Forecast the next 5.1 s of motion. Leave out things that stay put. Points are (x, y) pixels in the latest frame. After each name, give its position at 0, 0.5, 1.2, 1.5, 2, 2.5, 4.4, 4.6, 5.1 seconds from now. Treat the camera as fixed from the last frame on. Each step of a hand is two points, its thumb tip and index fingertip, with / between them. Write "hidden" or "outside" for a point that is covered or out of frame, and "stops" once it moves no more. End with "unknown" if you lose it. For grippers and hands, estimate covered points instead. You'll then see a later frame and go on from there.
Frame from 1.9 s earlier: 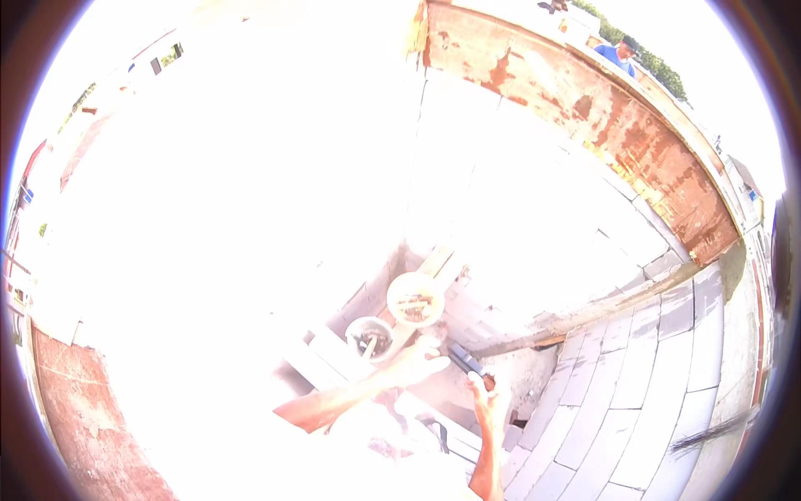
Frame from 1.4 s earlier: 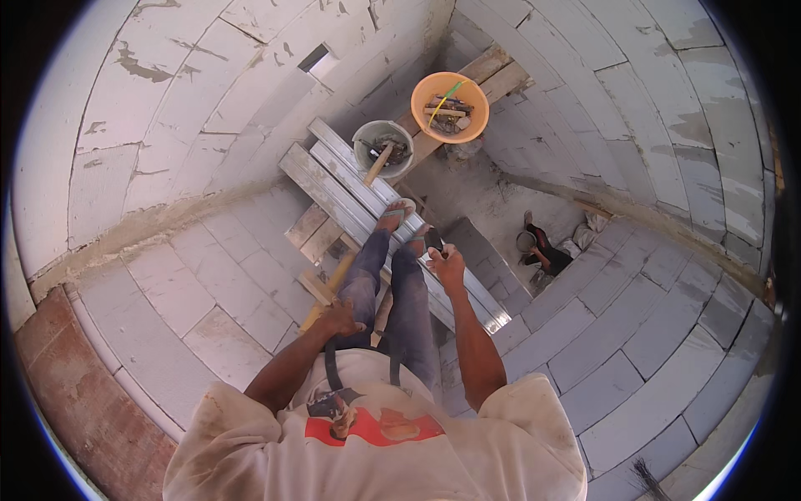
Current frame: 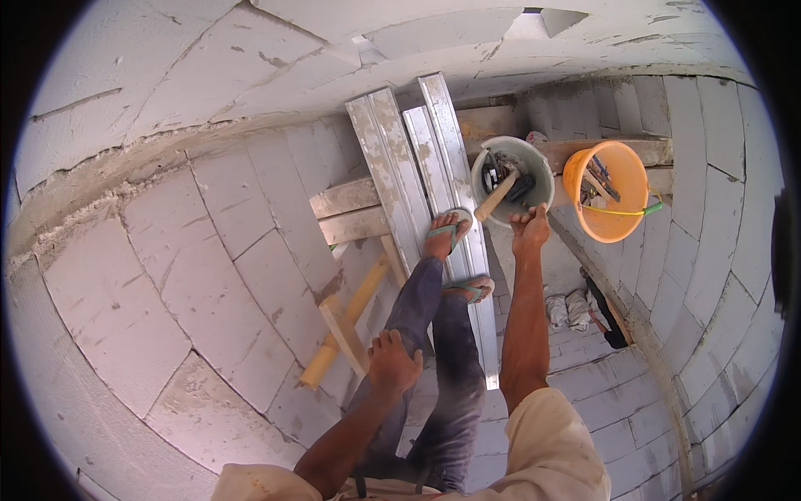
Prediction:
grey-green bucket with tools: (512, 182) (447, 149) (381, 123) stops
left hand: (417, 352)/(397, 336) (422, 351)/(400, 335) (420, 353)/(399, 335) (413, 350)/(391, 332) (445, 271)/(438, 247) (630, 342)/(625, 327) outside outside outside
right hand: (543, 203)/(530, 208) (427, 156)/(431, 166) (357, 139)/(375, 119) (420, 196)/(428, 180) (568, 436)/(571, 430) outside outside outside outside

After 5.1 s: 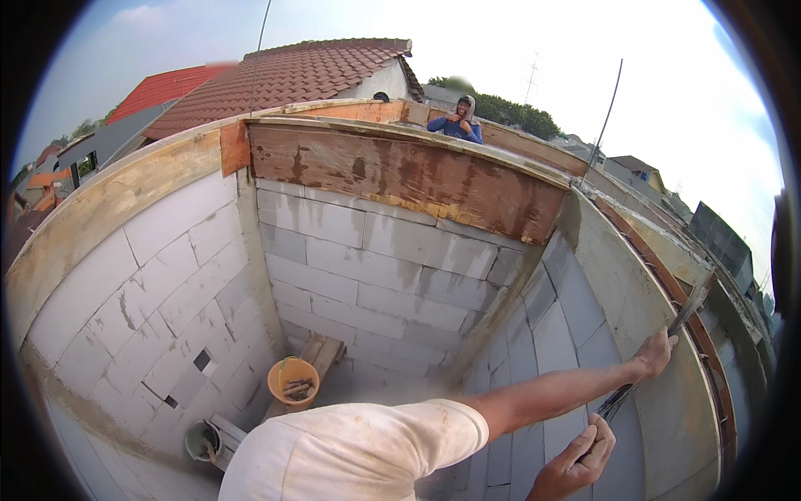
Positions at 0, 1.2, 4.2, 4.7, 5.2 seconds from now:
bundle of black tie wires: (653, 353) (635, 364) (665, 392) (640, 430) (650, 427)
thin tie wire strand: hidden (628, 425) hidden hidden (723, 168)
left hand: (673, 335)/(665, 341) (661, 347)/(657, 357) (708, 347)/(709, 336) (706, 380)/(713, 352) (724, 378)/(719, 337)
right hand: (598, 428)/(599, 419) (645, 393)/(648, 393) unknown

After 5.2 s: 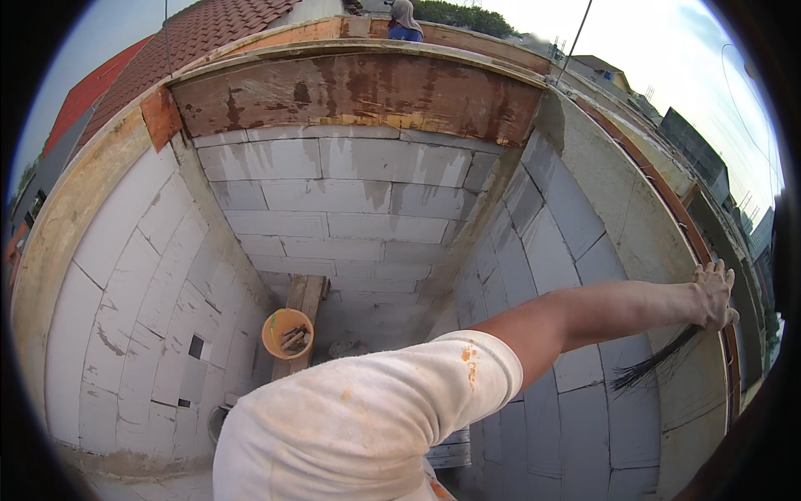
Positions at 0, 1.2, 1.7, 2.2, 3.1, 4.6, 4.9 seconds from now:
thin tie wire strand: (738, 106) (299, 349) (298, 366) (282, 292) (263, 254) (250, 274) (245, 202)
thin tie wire strand: hidden hidden hidden hidden (319, 44) (304, 59) (304, 59)
left hand: (731, 319)/(724, 271) (273, 329)/(298, 358) (232, 309)/(243, 307) (254, 237)/(268, 237) (260, 258)/(263, 260) (248, 274)/(251, 275) (295, 96)/(294, 83)
right hand: (705, 238)/(704, 218) (313, 375)/(301, 360) (322, 384)/(321, 384) (338, 358)/(337, 354) (322, 38)/(329, 36) (339, 273)/(352, 270) (349, 411)/(358, 411)

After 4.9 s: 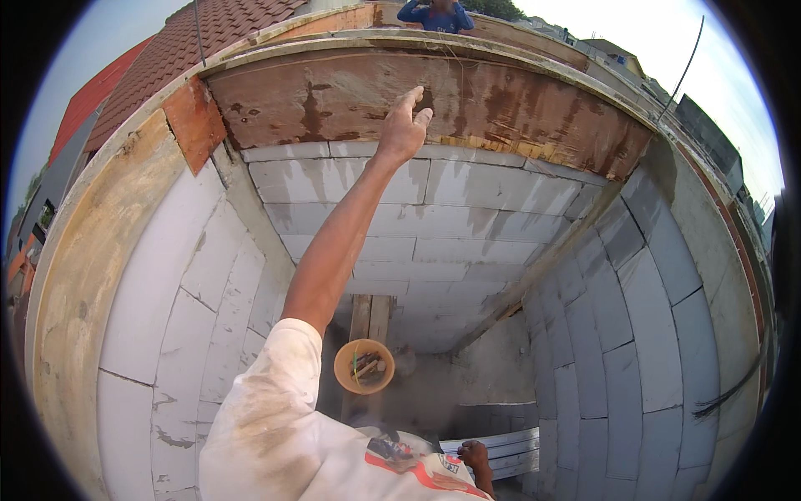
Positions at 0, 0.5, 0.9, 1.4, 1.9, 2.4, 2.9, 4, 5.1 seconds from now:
thin tie wire strand: (344, 245) (380, 28) (242, 94) (378, 262) (385, 272) (487, 296) (302, 325) (233, 305) (254, 251)
left hand: (427, 108)/(418, 89) (378, 26)/(385, 25) (254, 124)/(261, 102) (407, 382)/(411, 370) (354, 481)/(356, 478) (294, 439)/(292, 438) (274, 324)/(274, 316) (234, 325)/(249, 332) (292, 318)/(280, 297)
right hand: (458, 449)/(463, 447) (463, 453)/(465, 455) (471, 440)/(474, 441) (404, 302)/(382, 281) (398, 275)/(375, 293) (510, 290)/(495, 296) (341, 335)/(334, 335) (217, 274)/(216, 280) (235, 189)/(234, 185)

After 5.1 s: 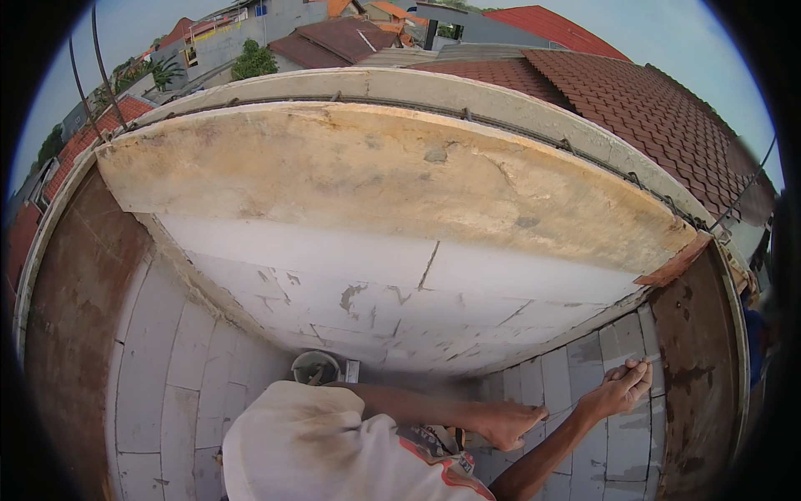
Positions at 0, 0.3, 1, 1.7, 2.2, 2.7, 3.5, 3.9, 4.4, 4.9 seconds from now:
thin tie wire strand: (588, 395) (573, 395) (682, 385) (628, 384) (605, 401) (618, 387) (550, 88) (552, 98) (554, 106) (555, 108)
left hand: (526, 438)/(541, 418) (494, 397)/(503, 395) (473, 390)/(474, 396) (488, 394)/(494, 382) (461, 387)/(476, 386) (472, 389)/(487, 382) (536, 89)/(497, 85) (540, 95)/(507, 106) stops
right hand: (643, 366)/(644, 357) (660, 380)/(660, 372) (716, 378)/(718, 369) (674, 367)/(672, 360) (660, 379)/(658, 372) (678, 359)/(675, 353) (592, 89)/(582, 81) (580, 92)/(571, 89) (581, 99)/(575, 95) (583, 90)/(576, 92)

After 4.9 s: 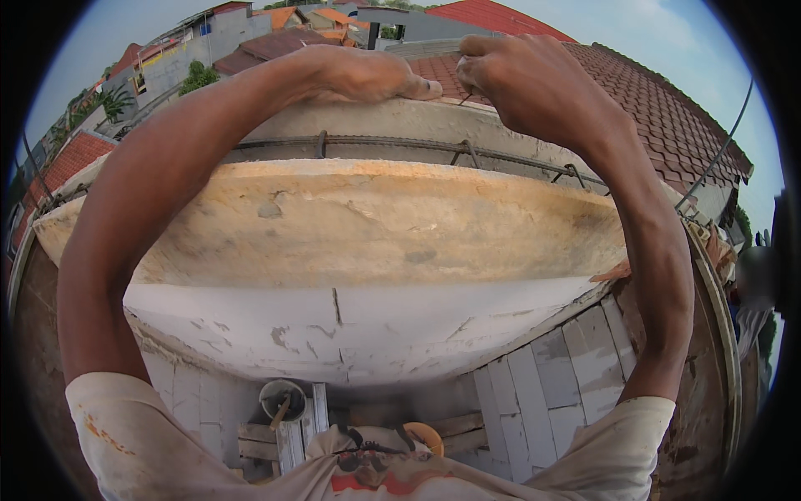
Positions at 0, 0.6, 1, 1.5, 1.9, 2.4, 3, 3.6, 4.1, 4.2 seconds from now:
right hand: (493, 72)/(486, 76) (497, 77)/(491, 77) (480, 75)/(475, 69) (482, 82)/(476, 78) (481, 87)/(478, 83) (470, 82)/(466, 78) (467, 87)/(463, 88) (494, 73)/(484, 70) (473, 78)/(471, 80) (482, 72)/(482, 73)

